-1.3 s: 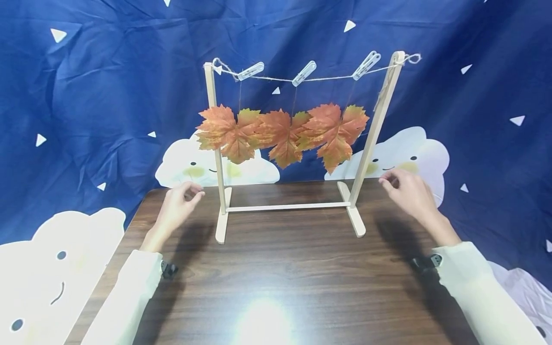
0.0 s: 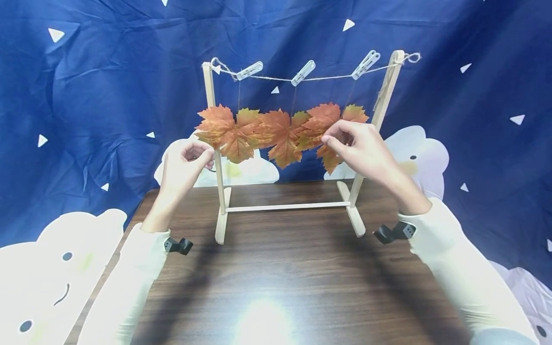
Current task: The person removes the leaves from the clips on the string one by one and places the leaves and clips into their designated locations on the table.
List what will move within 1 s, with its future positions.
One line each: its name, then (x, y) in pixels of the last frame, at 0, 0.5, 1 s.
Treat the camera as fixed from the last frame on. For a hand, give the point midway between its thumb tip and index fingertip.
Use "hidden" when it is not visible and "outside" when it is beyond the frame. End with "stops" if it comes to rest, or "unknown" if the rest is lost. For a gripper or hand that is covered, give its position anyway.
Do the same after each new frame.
left hand: (219, 152) (227, 137) (235, 115)
right hand: (330, 139) (310, 119) (285, 93)

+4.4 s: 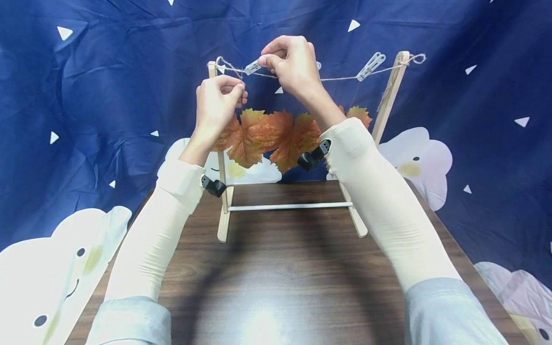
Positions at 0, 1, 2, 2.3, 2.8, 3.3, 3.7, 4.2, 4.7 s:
orange maple leaf: (243, 137) (233, 146) (220, 161) (221, 166) (234, 172) (249, 185) (264, 183) (275, 187) (280, 195)
white plastic clothespin: (254, 66) (268, 66) (286, 81) (295, 88) (308, 101) (316, 115) (319, 122) (329, 131) (348, 139)
left hand: (249, 85) (240, 94) (221, 112) (220, 116) (228, 126) (240, 136) (246, 143) (251, 153) (251, 166)
right hand: (268, 56) (276, 62) (295, 77) (303, 85) (316, 99) (325, 112) (328, 121) (338, 129) (354, 140)

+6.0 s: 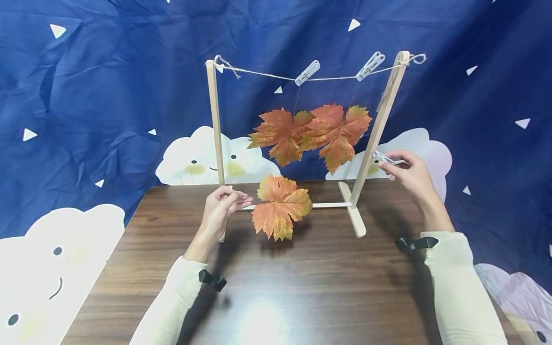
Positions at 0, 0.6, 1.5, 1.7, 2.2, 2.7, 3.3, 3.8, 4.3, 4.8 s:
orange maple leaf: (280, 207) (279, 219) (277, 237) (276, 239) stops
white plastic clothespin: (386, 159) (391, 173) (375, 183) (373, 184) (371, 189) (369, 195) stops
left hand: (245, 194) (245, 208) (245, 227) (247, 231) (247, 240) (251, 243) (254, 243) (251, 243) (249, 238) (238, 203)
right hand: (388, 161) (391, 172) (379, 183) (377, 185) (375, 190) (374, 196) (373, 196) (377, 198) (380, 195) (386, 169)

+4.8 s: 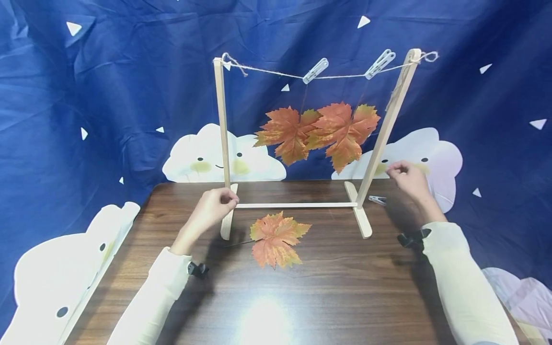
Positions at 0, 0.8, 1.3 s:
left hand: (243, 201) (275, 139) (298, 103)
right hand: (394, 169) (377, 108) (340, 62)

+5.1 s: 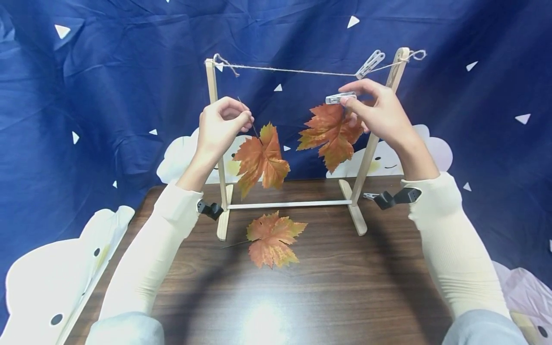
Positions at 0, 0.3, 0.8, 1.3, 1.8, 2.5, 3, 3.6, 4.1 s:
orange maple leaf: (262, 160) (261, 167) (267, 177) (270, 184) (273, 192) (275, 203) (275, 209) (276, 222) (276, 229)
white plastic clothespin: (341, 98) (344, 106) (349, 121) (359, 135) (369, 147) (383, 162) (387, 175) (377, 192) (378, 198)
left hand: (255, 113) (250, 123) (245, 138) (239, 153) (239, 168) (239, 186) (237, 197) (240, 214) (240, 223)
right hand: (347, 96) (350, 107) (355, 122) (364, 137) (374, 151) (388, 165) (391, 177) (383, 194) (382, 199)

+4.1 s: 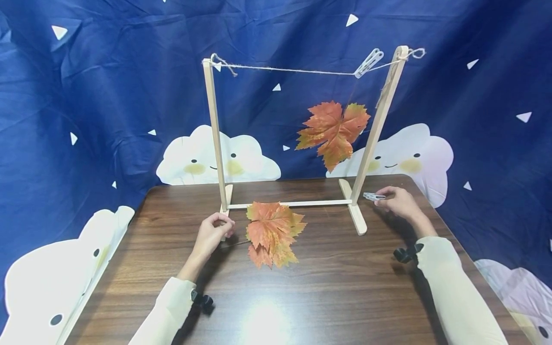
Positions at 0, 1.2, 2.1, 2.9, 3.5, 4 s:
left hand: (239, 223) (237, 236) (238, 221) (251, 193) (278, 168) (304, 143)
right hand: (382, 198) (380, 205) (384, 186) (379, 157) (373, 128) (375, 98)

